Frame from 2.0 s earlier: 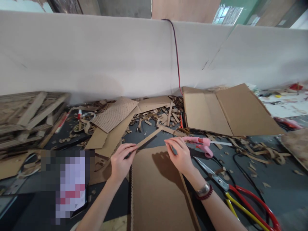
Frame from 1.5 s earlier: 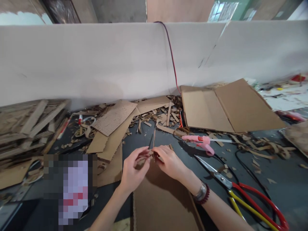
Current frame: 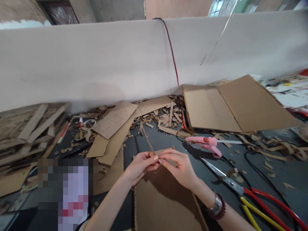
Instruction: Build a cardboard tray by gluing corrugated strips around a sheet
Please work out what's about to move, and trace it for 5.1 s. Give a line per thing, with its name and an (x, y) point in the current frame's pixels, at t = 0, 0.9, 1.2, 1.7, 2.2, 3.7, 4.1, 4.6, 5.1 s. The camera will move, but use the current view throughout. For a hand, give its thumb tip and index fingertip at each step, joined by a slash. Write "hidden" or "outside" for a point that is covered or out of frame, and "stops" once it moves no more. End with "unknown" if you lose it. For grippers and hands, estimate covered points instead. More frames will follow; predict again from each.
narrow corrugated cardboard strip: (150, 142) (149, 143) (150, 143) (156, 146) (160, 147) (154, 149) (156, 150) (154, 153) (151, 154)
left hand: (159, 156)/(156, 160) (161, 157)/(156, 160) (161, 160)/(156, 162) (160, 161)/(159, 170) (158, 163)/(157, 173) (158, 163)/(157, 173) (158, 161)/(157, 171) (159, 162)/(157, 175) (160, 162)/(157, 177)
right hand: (161, 159)/(157, 160) (162, 162)/(157, 164) (162, 165)/(159, 171) (166, 161)/(163, 167) (163, 166)/(161, 172) (164, 161)/(162, 163) (163, 161)/(158, 160) (165, 160)/(161, 161) (166, 157)/(163, 159)

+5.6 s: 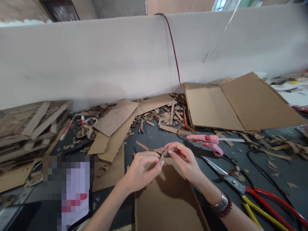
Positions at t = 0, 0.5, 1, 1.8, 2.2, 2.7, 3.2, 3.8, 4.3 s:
narrow corrugated cardboard strip: (151, 151) (154, 146) (155, 151) (160, 157) (161, 156) (160, 159) (159, 157) (164, 161) (160, 164)
curled brown paper liner strip: hidden (167, 149) (170, 152) (169, 153) (170, 149) (171, 147) (171, 147) (173, 141) (169, 148)
left hand: (162, 160)/(159, 175) (162, 164)/(158, 179) (165, 162)/(162, 174) (167, 167)/(167, 178) (168, 171)/(168, 184) (165, 171)/(164, 184) (165, 163)/(166, 173) (167, 173)/(168, 185) (166, 171)/(161, 183)
right hand: (169, 150)/(168, 154) (170, 151)/(166, 147) (164, 156)/(163, 155) (167, 151)/(168, 154) (170, 146)/(171, 149) (163, 156)/(159, 155) (164, 155)/(159, 155) (169, 146)/(168, 151) (161, 160)/(158, 158)

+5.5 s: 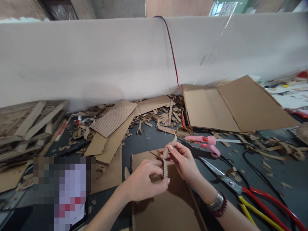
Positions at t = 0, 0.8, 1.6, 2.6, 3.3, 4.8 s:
narrow corrugated cardboard strip: (165, 166) (159, 167) (159, 165) (155, 178) (159, 175) (159, 157)
curled brown paper liner strip: (172, 143) (170, 142) (164, 142) (166, 142) (170, 140) (162, 151)
left hand: (168, 179)/(167, 191) (164, 163)/(165, 175) (162, 166)/(163, 177) (162, 164)/(152, 175) (164, 168)/(164, 178) (158, 154)/(167, 173)
right hand: (169, 146)/(167, 149) (161, 155)/(157, 160) (161, 158)/(157, 156) (160, 156)/(160, 163) (167, 147)/(166, 154) (167, 163)/(156, 162)

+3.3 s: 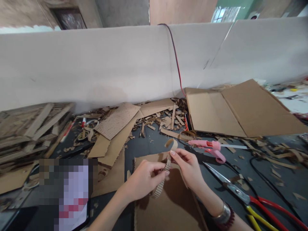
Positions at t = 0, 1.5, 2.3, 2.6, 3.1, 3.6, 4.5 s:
narrow corrugated cardboard strip: (162, 180) (162, 161) (132, 157) (131, 154) (132, 158) (133, 155) (134, 154)
curled brown paper liner strip: (174, 144) (164, 156) stops
left hand: (168, 172)/(168, 183) (162, 157)/(171, 177) (154, 169)/(151, 168) (154, 170)/(151, 171) (156, 173)/(151, 171) (155, 171)/(151, 171) (153, 170)/(151, 178)
right hand: (170, 151)/(170, 158) (171, 167)/(160, 166) (159, 172)/(154, 174) (158, 174)/(153, 175) (159, 175)/(153, 177) (159, 176)/(154, 178) (161, 173)/(156, 174)

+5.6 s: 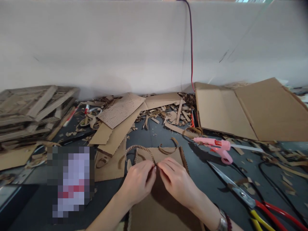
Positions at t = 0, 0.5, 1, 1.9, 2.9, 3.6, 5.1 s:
left hand: (153, 168)/(154, 175) (153, 169)/(153, 178) (152, 169)/(151, 180) (152, 171)/(152, 182) (153, 172)/(153, 179) (152, 171)/(152, 181) (154, 170)/(155, 175)
right hand: (161, 167)/(155, 171) (161, 168)/(157, 175) (160, 170)/(157, 178) (161, 174)/(161, 180) (161, 172)/(160, 180) (159, 172)/(160, 181) (162, 168)/(156, 169)

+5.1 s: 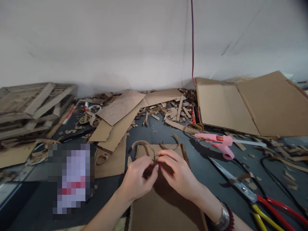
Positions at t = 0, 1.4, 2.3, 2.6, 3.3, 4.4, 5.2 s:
narrow corrugated cardboard strip: (143, 143) (142, 144) (141, 147) (140, 152) (142, 146) (141, 148) (140, 140)
left hand: (154, 166)/(155, 170) (154, 165)/(157, 170) (156, 166)/(158, 170) (158, 165)/(158, 170) (156, 165)/(156, 172) (155, 167)/(152, 177) (142, 154)/(143, 165)
right hand: (162, 163)/(156, 164) (160, 162)/(158, 163) (162, 162)/(160, 164) (162, 161)/(160, 163) (161, 161)/(159, 162) (164, 154)/(164, 159) (180, 139)/(176, 128)

